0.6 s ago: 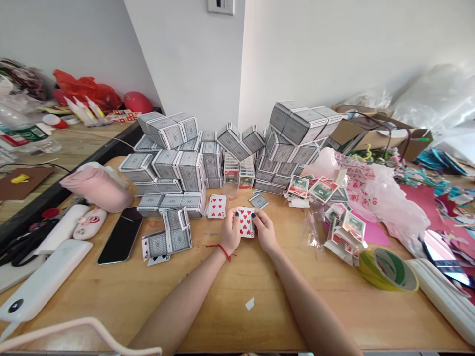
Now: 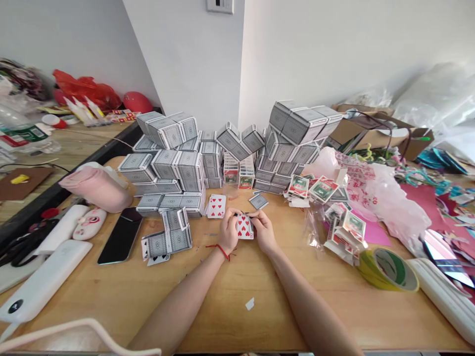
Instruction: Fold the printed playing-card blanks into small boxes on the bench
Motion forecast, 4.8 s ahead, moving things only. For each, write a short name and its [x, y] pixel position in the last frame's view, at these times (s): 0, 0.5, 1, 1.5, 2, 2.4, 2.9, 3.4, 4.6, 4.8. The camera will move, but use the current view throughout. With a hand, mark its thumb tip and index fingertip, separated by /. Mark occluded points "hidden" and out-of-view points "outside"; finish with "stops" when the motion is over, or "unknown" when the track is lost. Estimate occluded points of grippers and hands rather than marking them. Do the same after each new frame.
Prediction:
left hand: [235, 216]/[241, 216] [242, 219]/[244, 217] [244, 218]/[245, 213] [242, 216]/[243, 218] [245, 216]/[243, 211] [245, 217]/[244, 211] [247, 220]/[244, 219] [244, 217]/[241, 213] [243, 217]/[245, 218] [240, 214]/[245, 212]
right hand: [252, 218]/[249, 218] [251, 217]/[248, 218] [249, 218]/[249, 219] [247, 220]/[249, 222] [256, 214]/[256, 216] [257, 212]/[256, 214] [257, 213]/[256, 211] [254, 215]/[257, 217] [253, 215]/[252, 215] [252, 215]/[253, 215]

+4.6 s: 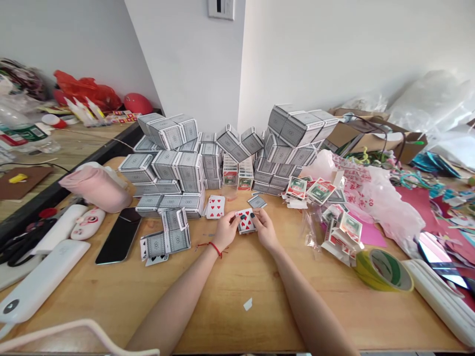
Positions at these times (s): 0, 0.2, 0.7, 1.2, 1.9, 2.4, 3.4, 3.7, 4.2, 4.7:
folded playing-card piece: [246, 222] [245, 221] [244, 222] [243, 226] [239, 227] [238, 226] [236, 227] [239, 221] stops
left hand: [242, 217]/[243, 219] [239, 215]/[244, 213] [238, 218]/[245, 213] [235, 220]/[242, 220] [232, 211]/[236, 213] [243, 218]/[242, 217] [241, 217]/[240, 218] [237, 212]/[238, 213] [236, 215]/[238, 206] [235, 215]/[239, 204]
right hand: [251, 216]/[251, 216] [251, 216]/[251, 216] [250, 219]/[250, 214] [249, 219]/[250, 218] [248, 223]/[249, 224] [243, 223]/[241, 223] [239, 228]/[234, 231] [239, 224]/[240, 224] [247, 220]/[243, 217] [248, 220]/[247, 221]

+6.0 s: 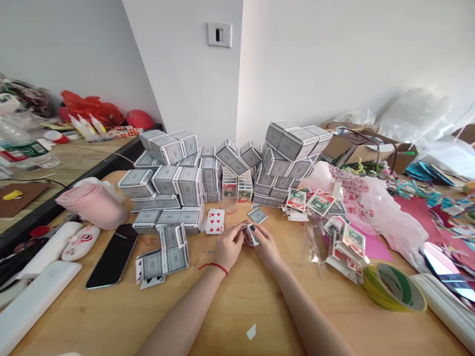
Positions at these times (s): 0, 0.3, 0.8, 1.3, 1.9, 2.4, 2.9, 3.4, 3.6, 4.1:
folded playing-card piece: [251, 234] [259, 228] [263, 231] [255, 236] [249, 240] [248, 240] [247, 245] [256, 234] [251, 239] [249, 234]
left hand: [242, 233]/[246, 226] [234, 230]/[236, 224] [243, 239]/[244, 235] [250, 247]/[248, 247] [245, 251]/[246, 250] [246, 252]/[246, 252] [245, 254]/[249, 252] [245, 248]/[241, 250] [243, 238]/[243, 243] [247, 247]/[239, 244]
right hand: [254, 229]/[248, 225] [264, 226]/[258, 223] [269, 228]/[263, 224] [259, 231]/[255, 224] [251, 235]/[250, 227] [251, 236]/[248, 232] [248, 239]/[246, 235] [251, 238]/[260, 227] [247, 247]/[257, 229] [251, 240]/[253, 224]

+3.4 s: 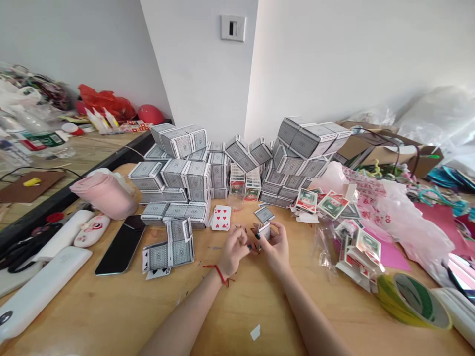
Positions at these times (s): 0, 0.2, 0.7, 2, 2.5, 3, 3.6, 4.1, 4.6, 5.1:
folded playing-card piece: [263, 232] [258, 237] [256, 232] [252, 235] [251, 235] [250, 235] [251, 237] [247, 241] [245, 241] [273, 218]
left hand: [252, 246]/[247, 247] [250, 236]/[249, 240] [254, 244]/[246, 242] [248, 244]/[252, 226] [246, 244]/[252, 225] [246, 245]/[251, 228] [247, 244]/[253, 228] [243, 234]/[244, 234] [240, 226]/[240, 241] [230, 228]/[229, 217]
right hand: [258, 236]/[268, 225] [253, 245]/[264, 227] [258, 238]/[260, 222] [258, 233]/[257, 247] [255, 240]/[252, 229] [253, 242]/[252, 226] [254, 243]/[252, 232] [248, 246]/[250, 244] [247, 246]/[247, 245] [274, 225]/[267, 230]

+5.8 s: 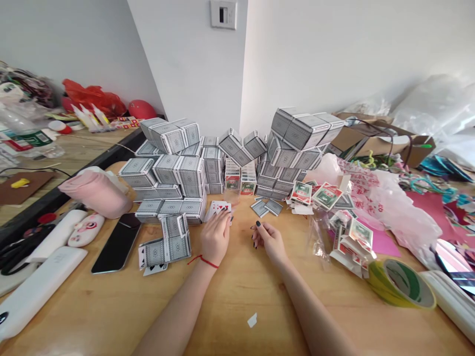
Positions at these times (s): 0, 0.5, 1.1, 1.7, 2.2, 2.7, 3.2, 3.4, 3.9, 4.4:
nine of hearts playing card: [223, 213] [255, 223] [253, 226] [255, 222] [252, 220] [249, 220] [252, 222] [252, 227] stops
eight of hearts playing card: hidden [221, 211] [221, 211] [225, 212] [230, 215] [241, 220] [247, 223] [247, 225] [249, 228] [249, 228]
left hand: [230, 224]/[233, 216] [240, 229]/[239, 215] [224, 222]/[225, 213] [225, 220]/[226, 218] [230, 222]/[232, 220] [253, 242]/[254, 241] [239, 226]/[240, 224] [244, 229]/[243, 223] [240, 226]/[241, 226] [240, 226]/[241, 226]
right hand: [259, 223]/[253, 230] [262, 223]/[264, 229] [262, 223]/[263, 229] [263, 223]/[266, 225] [259, 224]/[259, 223] [258, 225]/[254, 224] stops

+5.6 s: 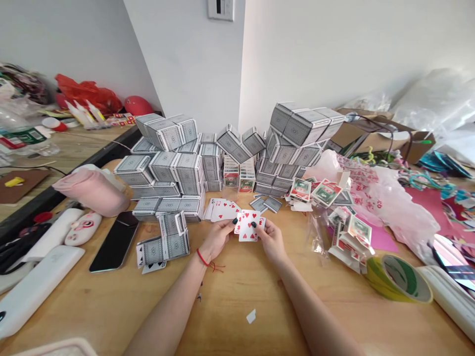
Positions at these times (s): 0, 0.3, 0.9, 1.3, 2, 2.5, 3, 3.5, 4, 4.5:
nine of hearts playing card: [252, 225] [252, 225] [251, 228] [249, 229] [245, 234] [240, 229] [244, 229] [241, 230] [242, 233] [243, 236]
eight of hearts playing card: [249, 225] [250, 225] [248, 227] [246, 229] [242, 233] [237, 229] [242, 229] [239, 230] [241, 232] [243, 235]
right hand: [255, 225]/[251, 220] [255, 225]/[251, 220] [253, 227]/[252, 227] [251, 228]/[251, 229] [245, 233]/[245, 234] [248, 229]/[241, 231] [245, 234]/[244, 241] [248, 224]/[239, 224] [247, 227]/[240, 231] [252, 230]/[249, 223]

